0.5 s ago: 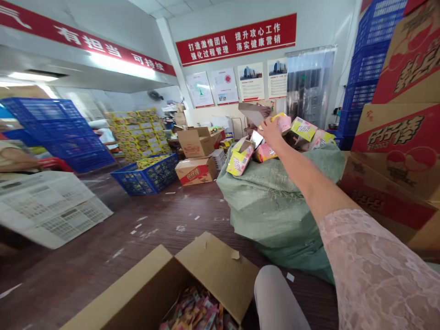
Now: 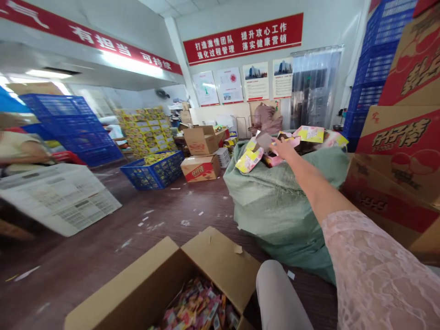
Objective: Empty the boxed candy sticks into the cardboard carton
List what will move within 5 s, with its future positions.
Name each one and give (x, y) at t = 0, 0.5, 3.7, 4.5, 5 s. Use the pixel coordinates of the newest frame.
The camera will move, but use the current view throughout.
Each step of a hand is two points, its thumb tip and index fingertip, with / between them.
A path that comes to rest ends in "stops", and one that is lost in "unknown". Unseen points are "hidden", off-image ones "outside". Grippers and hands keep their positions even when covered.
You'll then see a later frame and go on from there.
pink and yellow candy box: (280, 146) (252, 145) hidden hidden hidden
right hand: (276, 149)/(269, 146) (246, 169)/(230, 156) (126, 318)/(149, 315) (175, 303)/(178, 304) unknown

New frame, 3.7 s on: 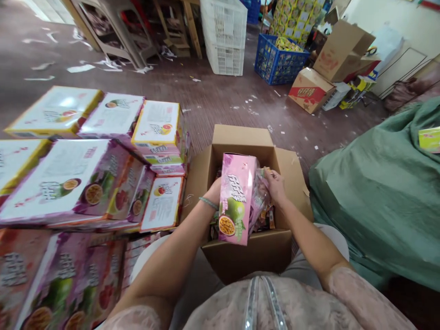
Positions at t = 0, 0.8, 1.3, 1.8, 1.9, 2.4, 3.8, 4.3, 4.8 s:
purple passion fruit candy box: (241, 198) (245, 197) (245, 189) (244, 171) (246, 170) (273, 195) hidden outside hidden
right hand: (264, 166)/(264, 175) (263, 178)/(264, 181) unknown

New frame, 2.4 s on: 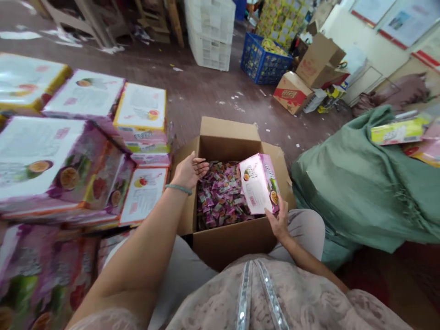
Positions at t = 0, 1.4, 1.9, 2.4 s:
purple passion fruit candy box: (260, 184) outside outside hidden
right hand: (264, 212)/(271, 195) outside (433, 168)/outside (311, 219)/(311, 212)

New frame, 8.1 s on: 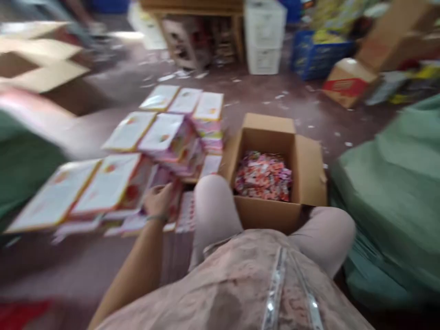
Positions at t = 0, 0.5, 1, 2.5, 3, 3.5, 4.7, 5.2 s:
peach-red fruit candy box: (186, 212) (184, 208) (186, 208) (261, 158) (267, 147) (266, 151) (273, 146) (267, 141)

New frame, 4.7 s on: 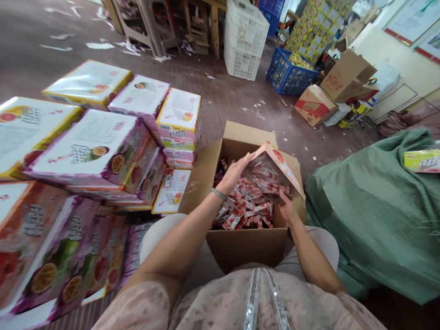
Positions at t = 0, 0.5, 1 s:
left hand: (247, 157)/(251, 153) (234, 149)/(248, 155) (227, 146)/(240, 146)

